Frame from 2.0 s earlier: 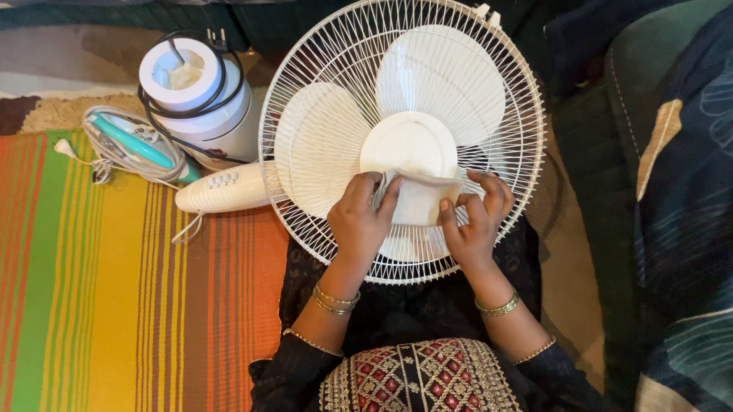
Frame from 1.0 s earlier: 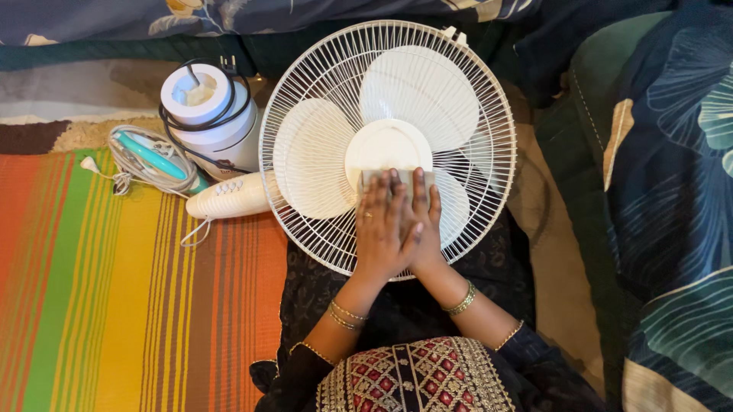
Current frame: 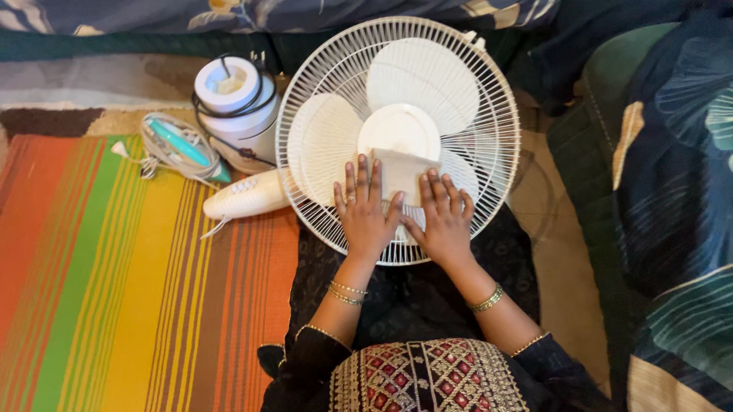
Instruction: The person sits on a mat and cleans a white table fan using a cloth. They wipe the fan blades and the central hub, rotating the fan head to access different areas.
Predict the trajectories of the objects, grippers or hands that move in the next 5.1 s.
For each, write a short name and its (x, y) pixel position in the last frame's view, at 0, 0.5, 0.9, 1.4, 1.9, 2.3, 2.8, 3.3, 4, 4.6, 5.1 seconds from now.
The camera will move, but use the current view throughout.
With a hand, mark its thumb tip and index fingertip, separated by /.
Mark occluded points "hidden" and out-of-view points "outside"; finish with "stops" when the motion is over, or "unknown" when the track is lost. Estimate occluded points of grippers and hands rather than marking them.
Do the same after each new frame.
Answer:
white table fan: (397, 142) (398, 147) (392, 141) (383, 132) (383, 138) (382, 141) (387, 141) (392, 139) (386, 150) stops
small off-white cloth: (402, 177) (407, 184) (399, 182) (384, 184) (382, 188) (384, 190) (389, 194) (417, 209) (464, 198) (457, 193) (453, 197)
left hand: (400, 193)/(376, 161) (390, 195)/(378, 167) (387, 189)/(355, 144) (384, 184)/(375, 162) (383, 211)/(375, 183) (383, 208)/(376, 187) (380, 204)/(379, 198) (411, 225)/(403, 204) (334, 211)/(327, 205) (382, 291)/(378, 284) (413, 311)/(409, 302)
right hand: (404, 216)/(426, 177) (406, 224)/(427, 191) (434, 191)/(442, 168) (391, 191)/(392, 160) (389, 206)/(394, 169) (387, 210)/(395, 170) (391, 206)/(399, 177) (425, 219)/(432, 212) (455, 198)/(461, 193) (448, 195)/(456, 190) (445, 201)/(454, 193)

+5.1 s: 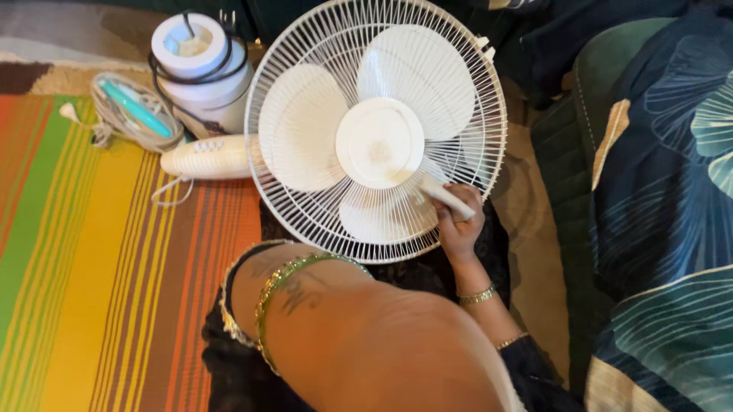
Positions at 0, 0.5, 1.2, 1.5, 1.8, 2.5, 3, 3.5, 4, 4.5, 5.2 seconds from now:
white table fan: (377, 135) (377, 135) (377, 135) (377, 135) (367, 151) (371, 153) (369, 146) (368, 145) (369, 146) (369, 146) (374, 152)
small off-white cloth: (446, 198) (455, 209) (439, 214) (462, 213) (510, 113) (458, 49) (441, 59) (429, 88) (412, 120) (402, 141) (458, 30)
left hand: (398, 318)/(395, 310) (472, 394)/(496, 399) (476, 392)/(496, 401) (366, 118)/(311, 50) (370, 40)/outside (343, 13)/(315, 18) (334, 17)/(311, 29) (335, 16)/(309, 17) (333, 23)/(309, 21) (337, 34)/(304, 15) (402, 148)/(387, 110)
right hand: (437, 201)/(447, 194) (446, 212)/(453, 204) (431, 214)/(435, 208) (452, 214)/(459, 210) (500, 113)/(517, 102) (457, 57)/(450, 34) (443, 61)/(433, 43) (439, 93)/(422, 64) (428, 127)/(406, 96) (420, 139)/(394, 121) (461, 37)/(453, 15)

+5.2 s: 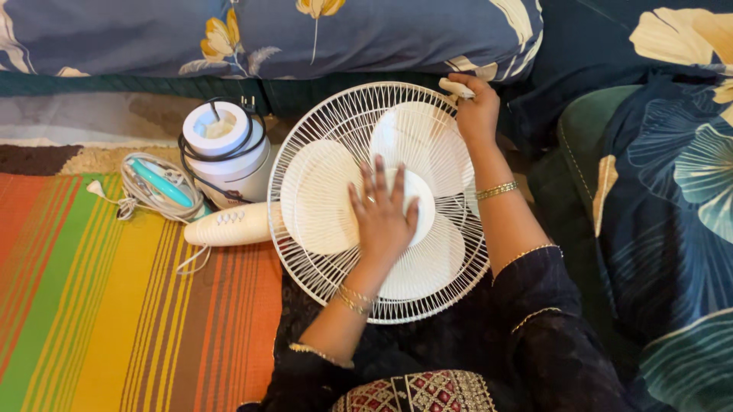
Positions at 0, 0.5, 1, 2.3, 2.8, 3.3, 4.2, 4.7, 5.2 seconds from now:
small off-white cloth: (456, 89) (443, 103) (433, 125) (449, 87) (432, 97) (421, 123) (414, 172) (449, 118) (428, 89)
left hand: (416, 199)/(399, 164) (420, 214)/(408, 181) (420, 213)/(408, 179) (420, 214)/(400, 181) (420, 213)/(402, 178) (419, 212)/(401, 177) (417, 219)/(399, 177) stops
right hand: (459, 94)/(451, 76) (441, 100)/(433, 93) (440, 127)/(425, 115) (454, 92)/(445, 71) (445, 103)/(430, 86) (431, 127)/(419, 107) (418, 195)/(410, 174) (456, 127)/(447, 104) (433, 95)/(422, 78)

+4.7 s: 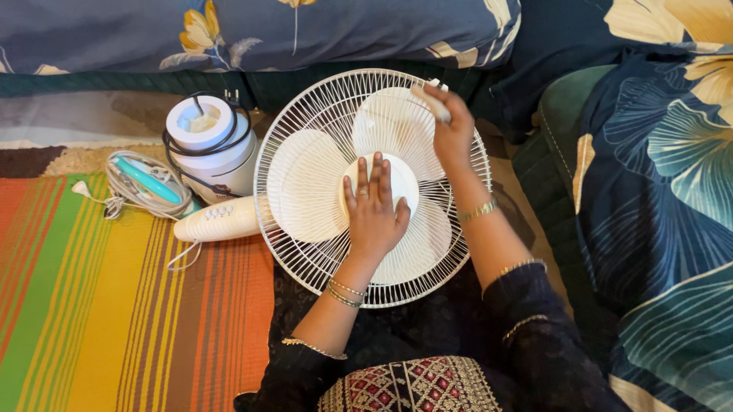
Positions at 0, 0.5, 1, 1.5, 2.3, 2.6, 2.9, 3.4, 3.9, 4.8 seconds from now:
small off-white cloth: (431, 103) (410, 75) (410, 85) (408, 111) (405, 171) (432, 78) (410, 66) (412, 69) (407, 89) (404, 165)
right hand: (438, 111)/(428, 89) (416, 81)/(404, 65) (417, 89)/(406, 75) (422, 121)/(402, 105) (411, 167)/(395, 158) (434, 85)/(428, 69) (419, 67)/(408, 56) (417, 73)/(407, 62) (412, 90)/(401, 84) (409, 153)/(398, 147)

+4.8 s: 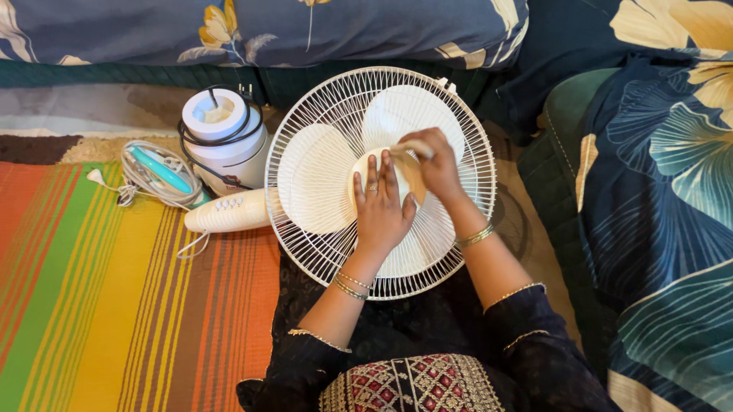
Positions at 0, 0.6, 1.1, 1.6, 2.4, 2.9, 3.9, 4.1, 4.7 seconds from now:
small off-white cloth: (410, 160) (412, 62) (416, 61) (406, 78) (403, 138) (416, 100) (409, 61) (412, 64) (406, 99)
right hand: (416, 149)/(406, 143) (420, 66)/(412, 58) (420, 66)/(414, 58) (413, 82)/(403, 74) (403, 138)/(396, 134) (421, 105)/(414, 91) (412, 66)/(401, 63) (418, 67)/(408, 63) (409, 102)/(400, 98)

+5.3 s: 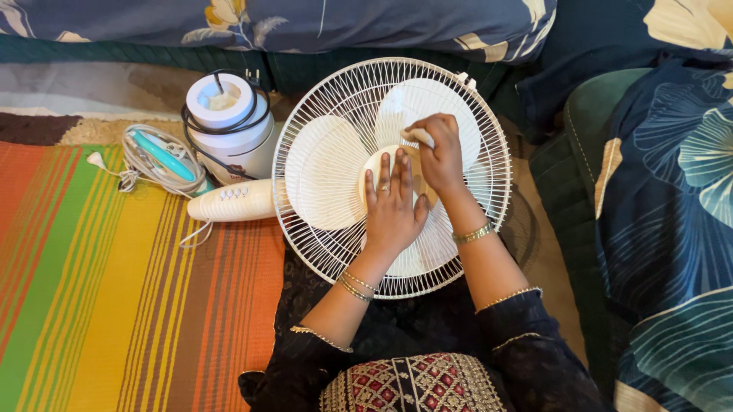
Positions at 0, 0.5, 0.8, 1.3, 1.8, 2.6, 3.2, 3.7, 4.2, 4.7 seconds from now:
white table fan: (392, 180) (393, 179) (392, 181) (390, 179) (390, 179) (393, 182) (395, 184) (401, 190) (396, 215) (392, 216)
small off-white cloth: (418, 137) (424, 97) (415, 43) (420, 50) (417, 61) (418, 81) (424, 125) (433, 165) (428, 235) (462, 182)
right hand: (420, 135)/(410, 132) (429, 102)/(421, 91) (424, 44)/(416, 34) (425, 51)/(414, 52) (420, 60)/(415, 60) (422, 81)/(415, 79) (425, 128)/(418, 127) (433, 164)/(426, 158) (424, 228)/(422, 222) (462, 173)/(459, 170)

